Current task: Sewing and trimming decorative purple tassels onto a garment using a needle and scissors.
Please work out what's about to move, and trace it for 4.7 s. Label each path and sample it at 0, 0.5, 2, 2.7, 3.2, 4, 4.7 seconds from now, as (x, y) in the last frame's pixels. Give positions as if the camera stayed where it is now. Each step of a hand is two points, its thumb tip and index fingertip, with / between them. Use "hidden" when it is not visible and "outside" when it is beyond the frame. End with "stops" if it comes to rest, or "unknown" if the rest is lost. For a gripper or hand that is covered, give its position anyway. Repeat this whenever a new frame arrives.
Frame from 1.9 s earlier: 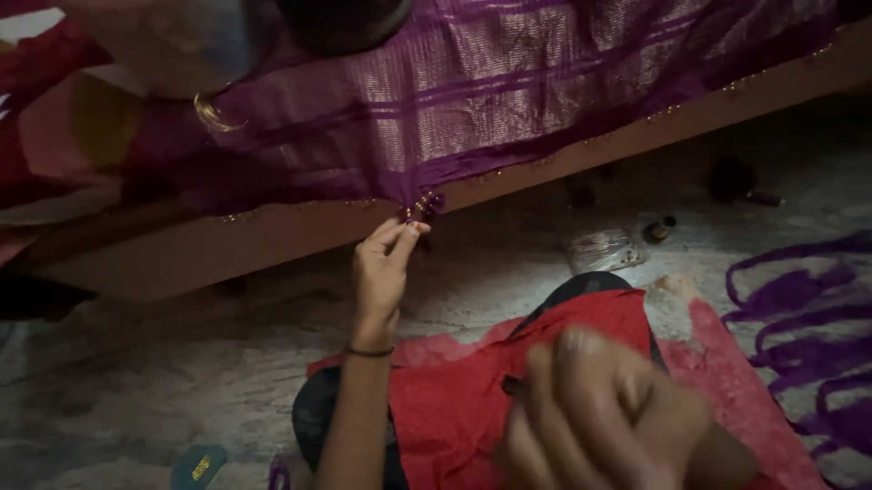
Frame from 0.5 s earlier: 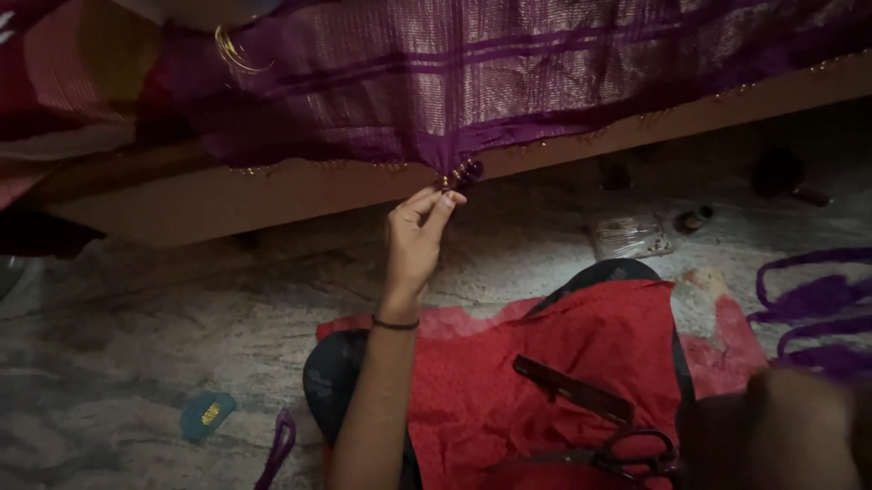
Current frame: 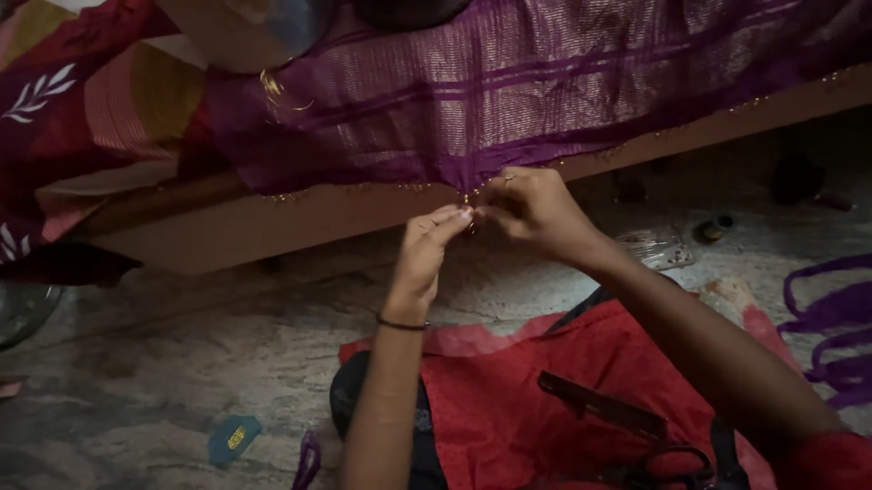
left hand: (466, 216)/(478, 214) (470, 215)/(480, 215) (472, 223)/(465, 219) (469, 228)/(474, 228) (470, 229)/(473, 227) (471, 232)/(476, 233) (468, 233)/(463, 226)
right hand: (484, 214)/(485, 203) (487, 211)/(484, 197) (458, 210)/(446, 200) (543, 197)/(538, 196) (509, 240)/(493, 221) (483, 227)/(474, 214) (447, 206)/(443, 193)

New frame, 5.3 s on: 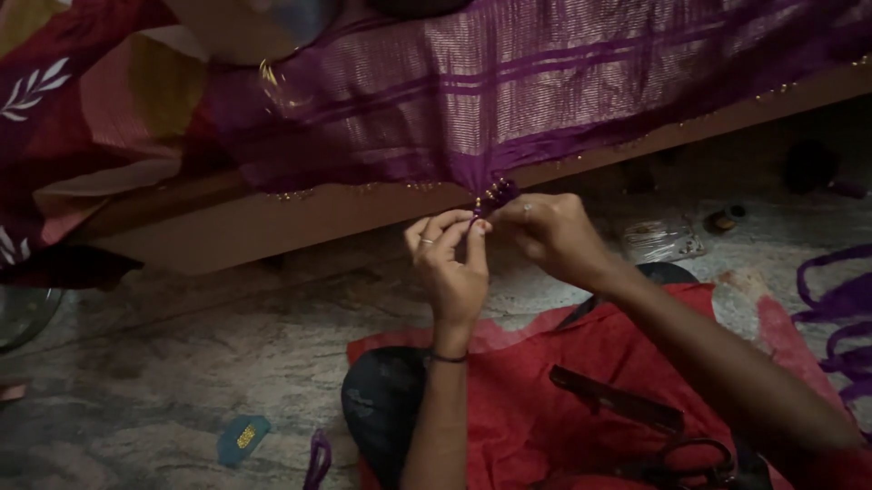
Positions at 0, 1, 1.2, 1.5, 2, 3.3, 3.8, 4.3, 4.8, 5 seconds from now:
left hand: (480, 226)/(484, 225) (489, 220)/(484, 222) (478, 219)/(483, 219) (476, 220)/(478, 200) (476, 210)/(483, 202) (477, 202)/(486, 208) (468, 205)/(478, 214) (473, 216)/(467, 218) (473, 204)/(474, 208) (466, 206)/(476, 213)
right hand: (507, 231)/(492, 215) (501, 210)/(492, 210) (493, 204)/(486, 205) (490, 203)/(485, 203) (494, 217)/(494, 217) (485, 222)/(496, 192) (492, 218)/(499, 201) (492, 223)/(487, 200) (498, 223)/(504, 203) (490, 223)/(503, 207)

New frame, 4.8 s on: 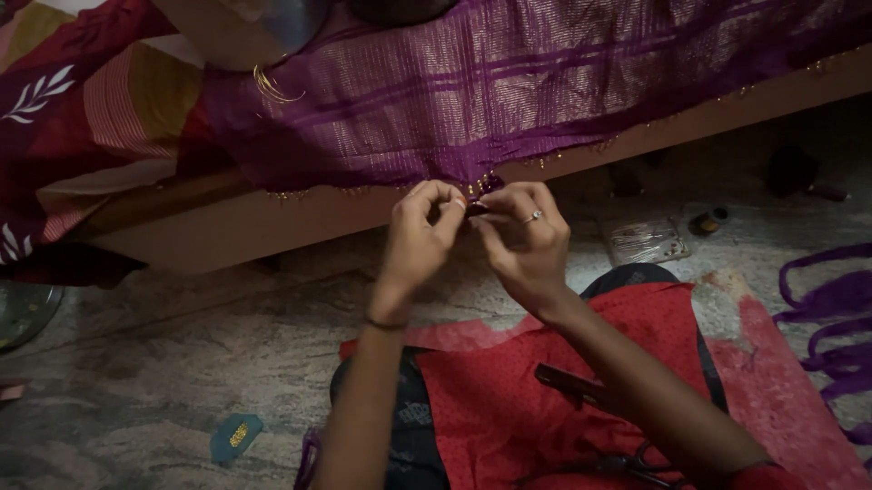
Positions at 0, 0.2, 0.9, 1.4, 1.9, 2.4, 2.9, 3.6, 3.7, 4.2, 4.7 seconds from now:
purple tassel with gold beads: (474, 208) (470, 210) (473, 207) (477, 205) (482, 204) (486, 202) (487, 198) (536, 197) (543, 205) (494, 202) (494, 202)
left hand: (458, 199)/(459, 203) (451, 200)/(461, 208) (451, 197)/(446, 203) (486, 206)/(484, 205) (469, 195)/(465, 194) (475, 197)/(472, 197) (463, 193)/(460, 199) (444, 178)/(455, 187) (414, 194)/(429, 214) (452, 199)/(452, 200) (470, 193)/(465, 185)
right hand: (481, 217)/(486, 197) (473, 217)/(485, 201) (499, 215)/(499, 213) (499, 214)/(498, 210) (488, 194)/(492, 186) (498, 205)/(494, 201) (520, 190)/(520, 186) (557, 169)/(561, 165) (553, 166)/(553, 166) (513, 214)/(513, 216) (506, 219)/(506, 217)

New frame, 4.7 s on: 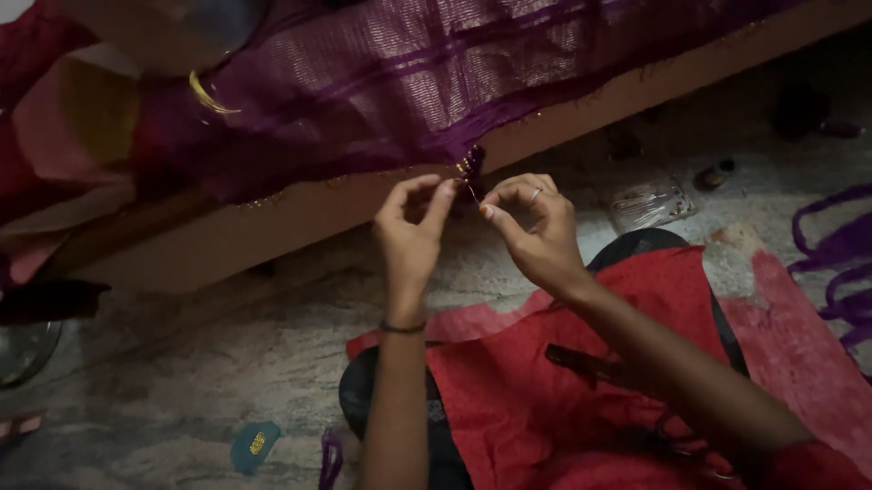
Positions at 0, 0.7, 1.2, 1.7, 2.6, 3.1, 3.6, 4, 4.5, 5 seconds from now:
large black-handled scissors: (657, 441) (657, 441) (657, 441) (702, 450) (617, 291) (585, 279) (630, 214) (620, 182) (590, 196) (579, 185)
sewing needle with thread: (474, 195) (463, 206) hidden hidden hidden hidden hidden (467, 225) (456, 238) (452, 236)
purple tassel with gold beads: (466, 192) (453, 199) (469, 196) (452, 181) (448, 197) (450, 187) stops
left hand: (447, 185)/(441, 177) (444, 202)/(447, 201) (454, 208)/(457, 208) (434, 182)/(440, 188) (433, 207)/(440, 210) (435, 205)/(440, 208) (476, 213)/(475, 198) (466, 225)/(472, 223) (453, 226)/(459, 226) (450, 228)/(457, 226)
right hand: (487, 209)/(487, 207) (476, 220)/(479, 216) (658, 398)/(643, 382) (719, 482)/(688, 439) (596, 307)/(608, 326) (582, 315)/(588, 321) (663, 262)/(657, 220) (710, 186)/(692, 160) (678, 184)/(677, 167) (666, 160)/(635, 142)

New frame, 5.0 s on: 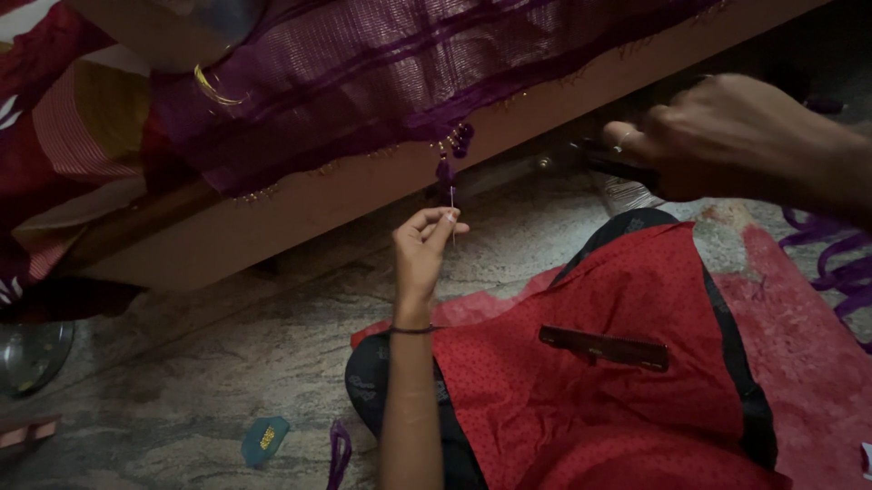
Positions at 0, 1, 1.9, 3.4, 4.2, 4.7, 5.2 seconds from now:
large black-handled scissors: (572, 159) (652, 387) (625, 411) (625, 411) (649, 396) (623, 200) (588, 173)
dark brown comb: (604, 347) (604, 347) (559, 225) (610, 306) (618, 307) stops
sewing needle with thread: (452, 219) (540, 340) (563, 366) stops
purple tassel with gold beads: (444, 173) (444, 173) (431, 146) (440, 160) (458, 182) (457, 182) (451, 178)
left hand: (451, 212)/(458, 211) (539, 345)/(536, 342) (425, 133)/(426, 131) (430, 143)/(444, 136) (454, 177)/(470, 177) stops
right hand: (658, 137)/(628, 121) (707, 425)/(667, 389) (566, 248)/(558, 214) (642, 325)/(632, 312) (702, 420)/(684, 412) (646, 249)/(679, 247) (629, 235)/(636, 178)

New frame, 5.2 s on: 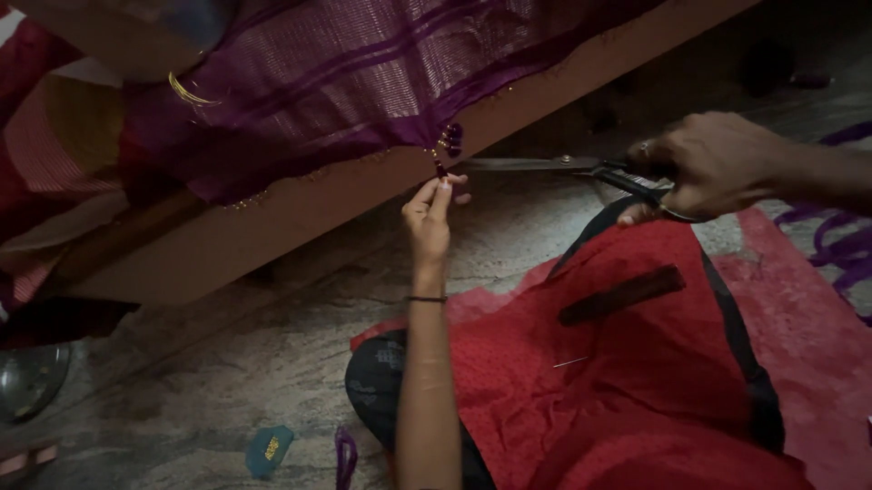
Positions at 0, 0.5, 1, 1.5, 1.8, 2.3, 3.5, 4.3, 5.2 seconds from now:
large black-handled scissors: (586, 166) (554, 165) (556, 167) (585, 258) (634, 403) (631, 424) (630, 407) stops
purple tassel with gold beads: (444, 178) (442, 177) (447, 176) (426, 145) (426, 145) (426, 153) (411, 161) (438, 134) (438, 134)
purple thread skein: (838, 187) (838, 187) (838, 187) (838, 187) (838, 187) (838, 187) (838, 187) (838, 187) (871, 215)
left hand: (445, 179)/(462, 178) (445, 183)/(462, 183) (446, 181)/(461, 180) (436, 202)/(447, 198) (416, 212)/(424, 208) (402, 184)/(402, 189) (369, 154)/(384, 127) (435, 162)/(441, 149) (762, 242)/(764, 209)
right hand: (631, 227)/(633, 168) (596, 224)/(622, 169) (600, 226)/(642, 175) (607, 304)/(625, 296) (692, 438)/(695, 429) (713, 458)/(683, 425) (773, 265)/(772, 259) (746, 231)/(751, 238) outside

